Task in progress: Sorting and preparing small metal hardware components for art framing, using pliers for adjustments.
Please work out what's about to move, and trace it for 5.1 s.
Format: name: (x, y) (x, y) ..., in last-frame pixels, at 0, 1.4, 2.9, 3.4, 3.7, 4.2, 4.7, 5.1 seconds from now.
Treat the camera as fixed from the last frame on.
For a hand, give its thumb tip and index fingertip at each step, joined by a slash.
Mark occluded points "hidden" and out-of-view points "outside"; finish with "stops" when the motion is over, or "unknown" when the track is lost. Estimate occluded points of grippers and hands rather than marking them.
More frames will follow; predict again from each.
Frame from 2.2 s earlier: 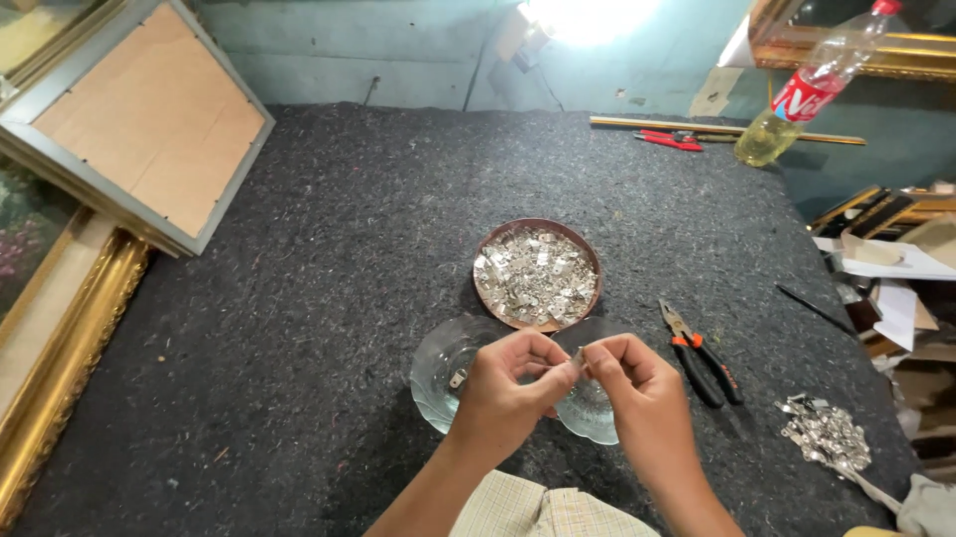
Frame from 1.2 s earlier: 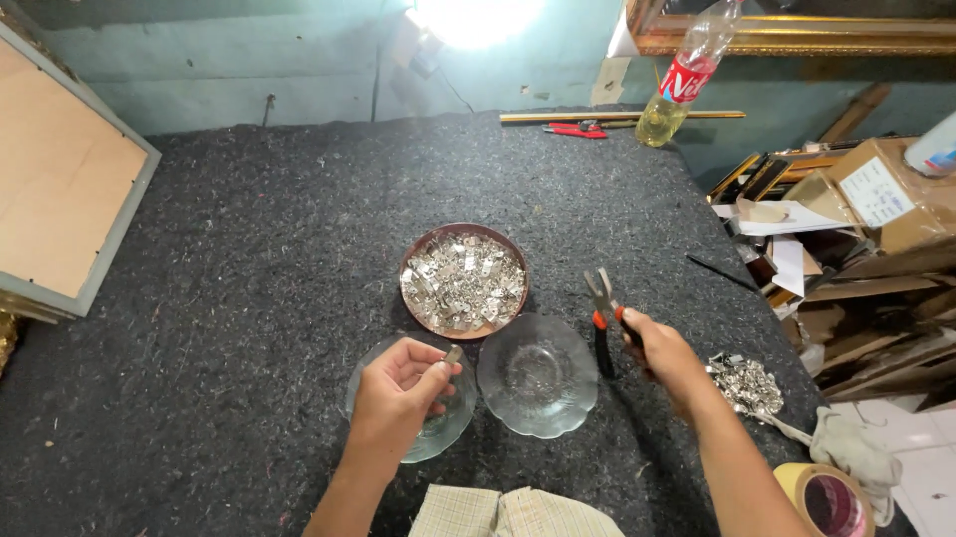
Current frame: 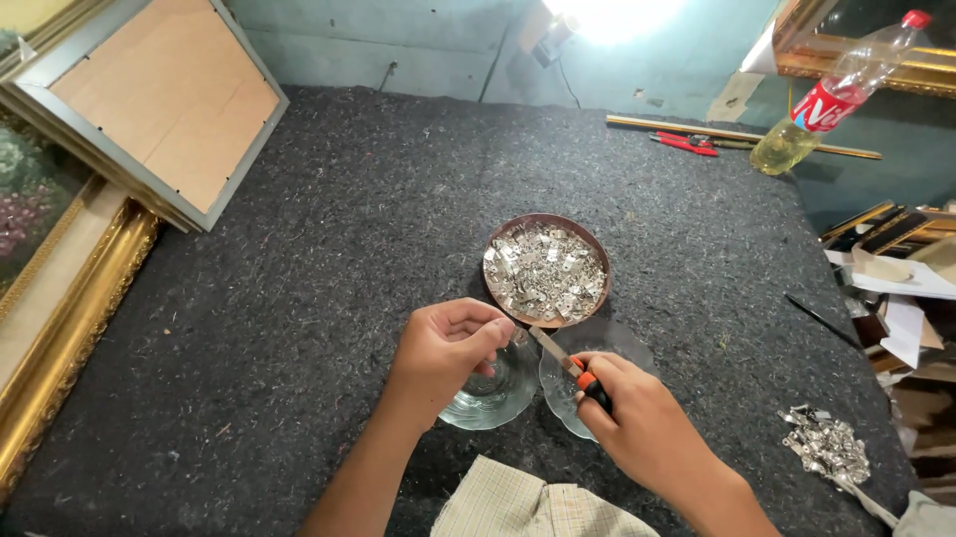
pliers with orange and black handles: (580, 373) (568, 385) (574, 390) (608, 387) (701, 368) (701, 379) (699, 378) (704, 385)
small silver picture hanger: (517, 336) (518, 335) (513, 340) (522, 338) (543, 351) (470, 347) stops
left hand: (511, 324)/(514, 332) (514, 319)/(517, 325) (509, 324)/(513, 337) (513, 323)/(519, 330) (538, 342)/(538, 351) (467, 342)/(471, 349) (425, 342)/(432, 351) (432, 311)/(442, 341)
right hand: (581, 395)/(569, 373) (572, 410)/(597, 416) (573, 409)/(596, 423) (606, 408)/(595, 430) (697, 390)/(718, 388) (682, 403)/(704, 389) (680, 392)/(702, 383) (614, 336)/(617, 316)

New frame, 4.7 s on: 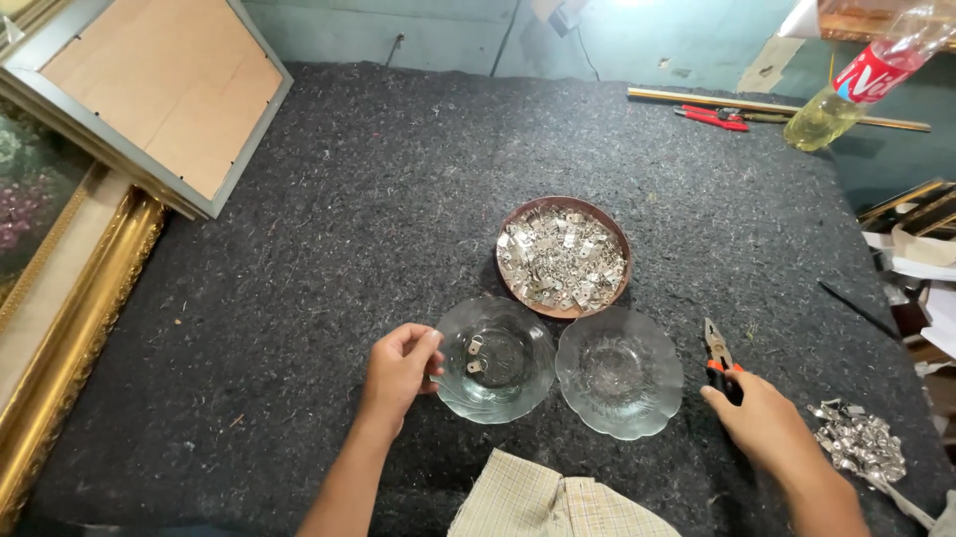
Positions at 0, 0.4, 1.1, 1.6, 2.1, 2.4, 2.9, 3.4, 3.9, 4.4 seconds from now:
small silver picture hanger: hidden hidden hidden (609, 253) (597, 268) (594, 273) (606, 314) (594, 358) (588, 365) (595, 358)
left hand: (436, 337)/(443, 346) (443, 305)/(454, 335) (506, 269)/(498, 292) (537, 243)/(547, 245) (557, 245)/(553, 249) (558, 254)/(552, 262) (591, 308)/(583, 314) (595, 369)/(583, 360) (577, 362)/(577, 369) (585, 357)/(568, 375)
right hand: (705, 388)/(728, 377) (635, 329)/(639, 308) (563, 271)/(563, 275) (616, 236)/(610, 247) (604, 273)/(593, 257) (607, 284)/(603, 276) (616, 325)/(611, 317) (612, 367)/(598, 361) (602, 369)/(587, 360) (606, 366)/(630, 355)

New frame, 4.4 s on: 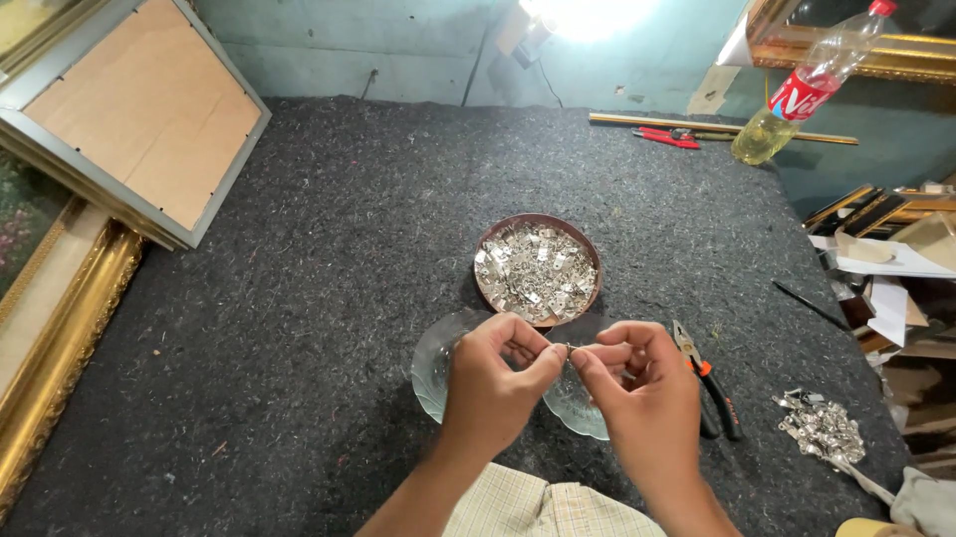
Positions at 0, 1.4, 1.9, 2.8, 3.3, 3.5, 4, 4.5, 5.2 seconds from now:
small silver picture hanger: (569, 349) (581, 344) (584, 346) (577, 346) (568, 364) (564, 370) (570, 345) (583, 344) (581, 353)
left hand: (559, 347)/(545, 365) (588, 371)/(575, 345) (582, 365)/(576, 349) (563, 342)/(575, 358) (565, 359)/(545, 380) (567, 359)/(551, 380) (566, 346)/(563, 351) (564, 343)/(575, 343) (572, 362)/(575, 369)
right hand: (580, 358)/(601, 346) (599, 351)/(595, 347) (607, 351)/(600, 344) (587, 361)/(581, 335) (572, 385)/(571, 389) (573, 380)/(576, 377) (586, 367)/(587, 366) (594, 359)/(590, 361) (588, 359)/(580, 352)

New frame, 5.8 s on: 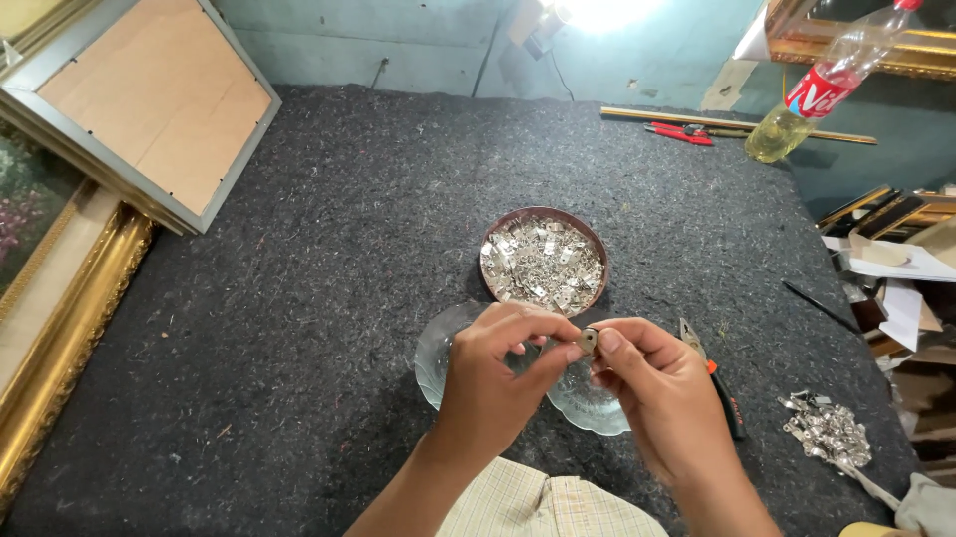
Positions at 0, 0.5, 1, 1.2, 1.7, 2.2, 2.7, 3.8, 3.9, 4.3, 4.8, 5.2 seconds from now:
small silver picture hanger: (589, 340) (588, 348) (578, 340) (580, 346) (583, 325) (580, 327) (577, 333) (578, 333) (577, 335) (583, 332) (575, 332) (548, 329)
left hand: (580, 350)/(579, 341) (585, 362)/(582, 362) (577, 353)/(575, 352) (577, 356)/(573, 352) (573, 335)/(575, 334) (571, 337)/(574, 338) (569, 335)/(574, 332) (570, 331)/(578, 354) (569, 335)/(577, 357) (573, 344)/(580, 353) (560, 338)/(556, 353) (542, 332)/(529, 334)
right hand: (607, 337)/(591, 337) (597, 342)/(593, 369) (586, 339)/(578, 340) (586, 336)/(581, 342) (594, 331)/(590, 328) (591, 332)/(585, 331) (586, 343)/(579, 343) (586, 341)/(584, 358) (587, 342)/(585, 364) (599, 336)/(589, 346) (616, 333)/(587, 356) (692, 406)/(707, 378)

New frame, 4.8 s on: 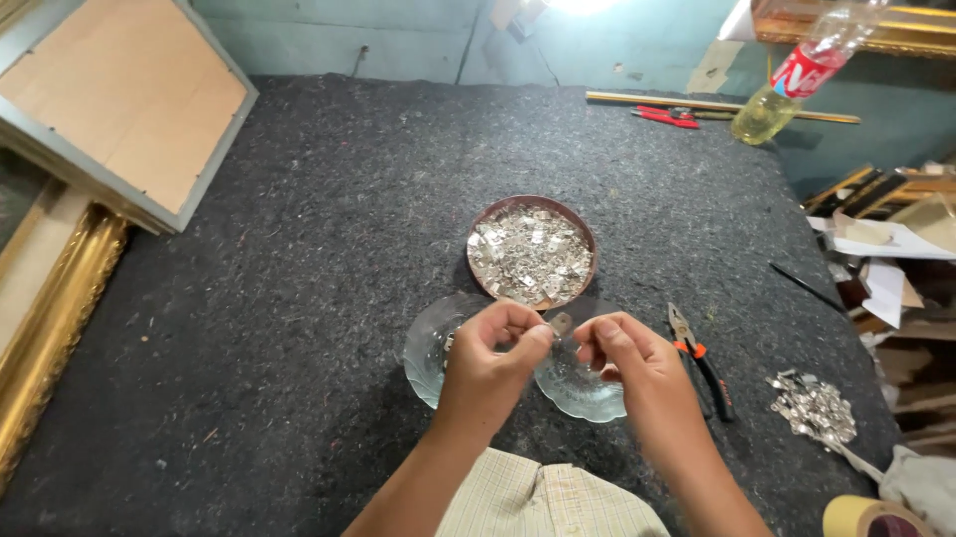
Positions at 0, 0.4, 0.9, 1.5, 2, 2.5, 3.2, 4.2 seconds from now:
pliers with orange and black handles: (695, 357) (692, 352) (701, 311) (700, 326) (653, 305) (590, 354) (581, 373) (590, 378)
small silver picture hanger: (560, 324) (525, 323) (521, 324) (544, 326) (506, 325) (518, 320) (516, 328) (526, 328)
left hand: (545, 330)/(542, 346) (527, 324)/(515, 327) (521, 324)/(525, 320) (547, 323)/(549, 322) (489, 323)/(499, 324) (508, 316)/(509, 318) (509, 321)/(510, 326) (519, 323)/(525, 334)
right hand: (603, 323)/(574, 347) (681, 391)/(695, 363) (720, 311)/(713, 346) (704, 332)/(695, 366) (649, 325)/(638, 307) (587, 389)/(592, 382) (579, 399)/(603, 399) (586, 396)/(610, 414)

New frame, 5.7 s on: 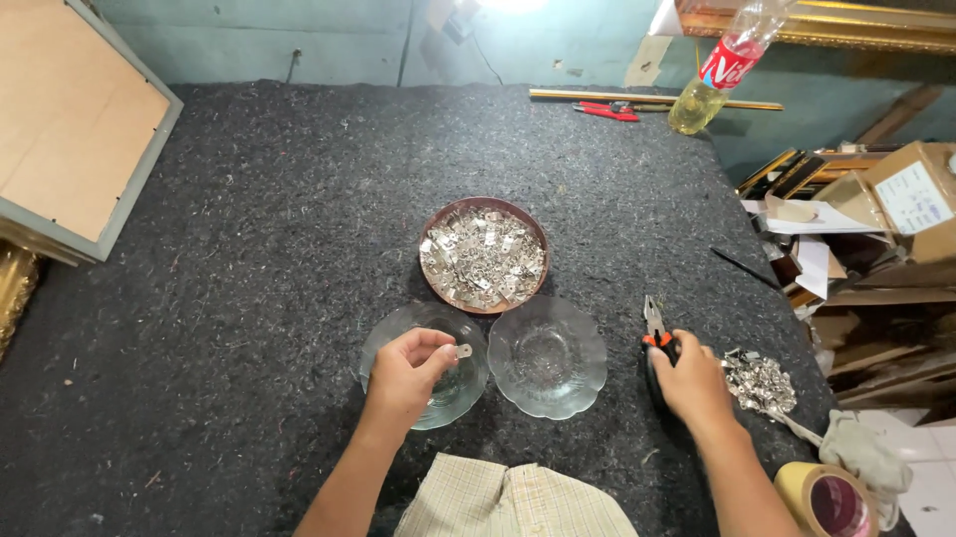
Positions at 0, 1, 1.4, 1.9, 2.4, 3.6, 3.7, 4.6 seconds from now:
pliers with orange and black handles: (657, 343) (660, 312) (646, 326) stops
small silver picture hanger: (463, 351) (472, 333) (414, 365) (427, 369) (427, 369) hidden hidden hidden
small silver hanger plate: hidden hidden hidden hidden (476, 275) (520, 260) (518, 260) (517, 323)
left hand: (452, 351)/(453, 340) (462, 336)/(467, 324) (405, 375)/(409, 360) (394, 365)/(395, 349) (408, 329)/(412, 315) (481, 254)/(478, 261) (486, 248)/(482, 256) (484, 303)/(490, 298)
right hand: (653, 351)/(675, 335) (652, 338)/(664, 325) (660, 335)/(666, 322) (598, 327)/(604, 310) (478, 279)/(482, 272) (523, 259)/(527, 267) (521, 260)/(523, 269) (535, 329)/(526, 333)

